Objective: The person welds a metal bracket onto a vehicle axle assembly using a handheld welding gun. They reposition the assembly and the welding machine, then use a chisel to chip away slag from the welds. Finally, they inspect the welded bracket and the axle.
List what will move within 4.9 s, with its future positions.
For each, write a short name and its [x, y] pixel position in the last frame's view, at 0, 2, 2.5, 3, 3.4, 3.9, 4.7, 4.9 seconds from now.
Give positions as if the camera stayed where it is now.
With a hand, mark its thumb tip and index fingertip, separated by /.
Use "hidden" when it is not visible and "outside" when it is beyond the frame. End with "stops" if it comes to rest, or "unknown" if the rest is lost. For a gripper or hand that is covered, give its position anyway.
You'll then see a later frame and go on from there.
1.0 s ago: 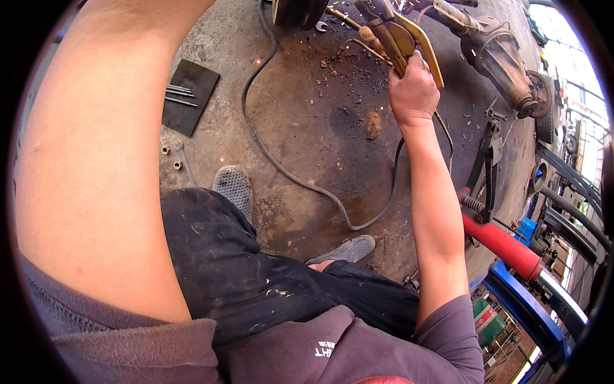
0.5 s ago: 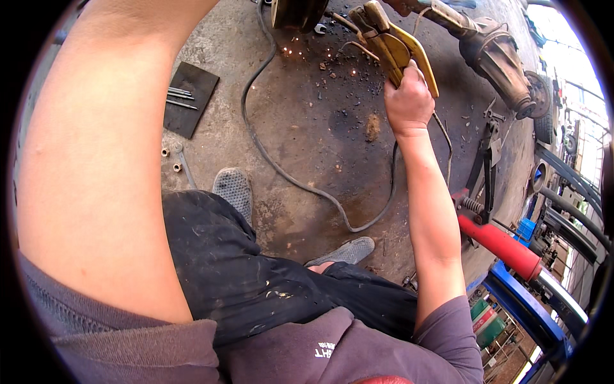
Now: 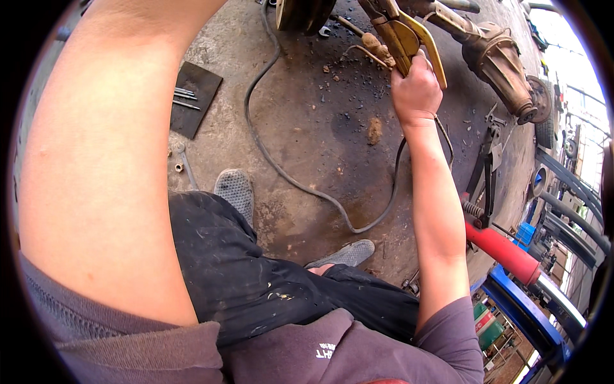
rusty vehicle axle assembly: [475, 38] [473, 37] [469, 31] [467, 22] [476, 30] [472, 29] [474, 35] [473, 35]

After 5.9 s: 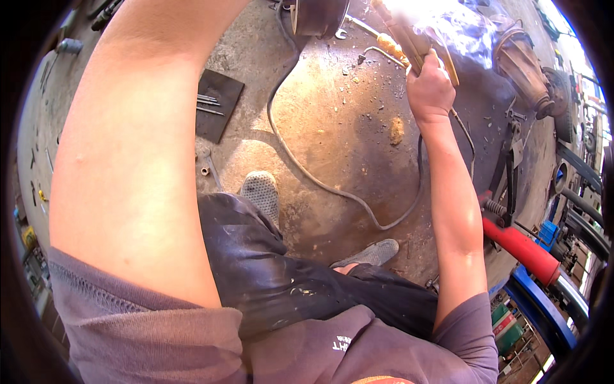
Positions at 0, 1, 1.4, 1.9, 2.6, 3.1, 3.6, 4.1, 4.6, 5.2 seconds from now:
yellow welding electrode holder: [414, 43] [411, 39] [407, 39] [415, 50] [526, 289] [507, 304] [517, 287] [526, 267] [518, 284] [519, 275]
rusty vehicle axle assembly: [489, 40] [482, 26] [477, 23] [484, 21] [466, 19] [459, 17] [479, 51] [495, 99] [474, 83] [474, 90]
left hand: outside outside outside outside outside outside outside [323, 40]/outside outside [330, 5]/outside
right hand: [412, 65]/[428, 51] [413, 70]/[428, 53] [411, 66]/[426, 52] [419, 74]/[432, 56] [527, 282]/[526, 277] [506, 308]/[502, 303] [514, 288]/[514, 280] [518, 271]/[518, 263] [510, 288]/[509, 282] [507, 281]/[506, 273]

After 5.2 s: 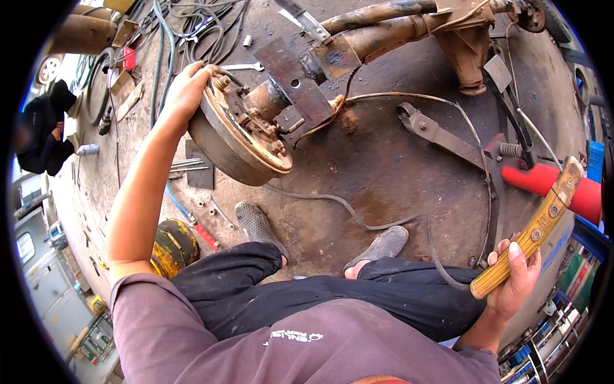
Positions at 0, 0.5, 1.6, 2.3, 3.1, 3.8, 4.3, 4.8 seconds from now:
yellow welding electrode holder: [535, 230] [501, 180] hidden hidden [65, 241] [68, 126] [78, 49] outside
black welding cable: [328, 197] [328, 197] [262, 363] [113, 191] outside stops
left hand: [208, 69]/[209, 65] [159, 243]/[145, 203] [122, 329]/[115, 316] [64, 84]/[71, 67] [57, 58]/[65, 56] unknown
right hand: [515, 244]/[519, 233] [480, 201]/[485, 193] unknown

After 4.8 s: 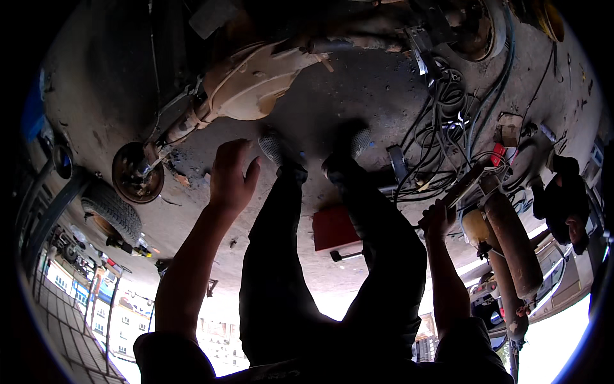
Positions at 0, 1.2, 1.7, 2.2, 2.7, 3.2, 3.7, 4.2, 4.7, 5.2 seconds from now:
yellow welding electrode holder: [459, 190] [385, 127] [410, 86] [418, 65] stops
rusty vehicle axle assembly: [297, 60] [343, 33] [345, 29] [349, 29] [346, 33] stops
left hand: [257, 157]/[252, 138] [240, 69]/[233, 49] [242, 68]/[236, 49] stops
right hand: [439, 202]/[443, 201] [368, 141]/[381, 130] [398, 93]/[404, 84] [413, 76]/[407, 62] stops

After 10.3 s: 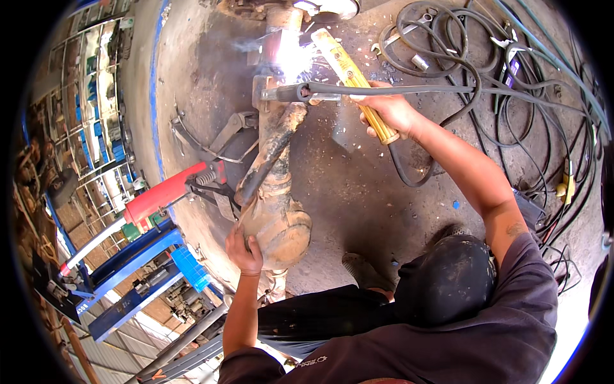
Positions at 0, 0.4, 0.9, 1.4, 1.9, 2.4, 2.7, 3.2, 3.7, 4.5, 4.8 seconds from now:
yellow welding electrode holder: [353, 82] [353, 83] [353, 84] [352, 84] [349, 83] [349, 83] [349, 83] [347, 84] [372, 94] [343, 87] [334, 85]
right hand: [353, 99]/[354, 95] [352, 99]/[353, 97] [352, 98]/[353, 98] [352, 99]/[351, 92] [348, 100]/[348, 91] [348, 102]/[349, 96] [348, 102]/[348, 96] [346, 98]/[346, 96] [368, 110]/[370, 110] [345, 112]/[343, 100] [334, 105]/[334, 96]

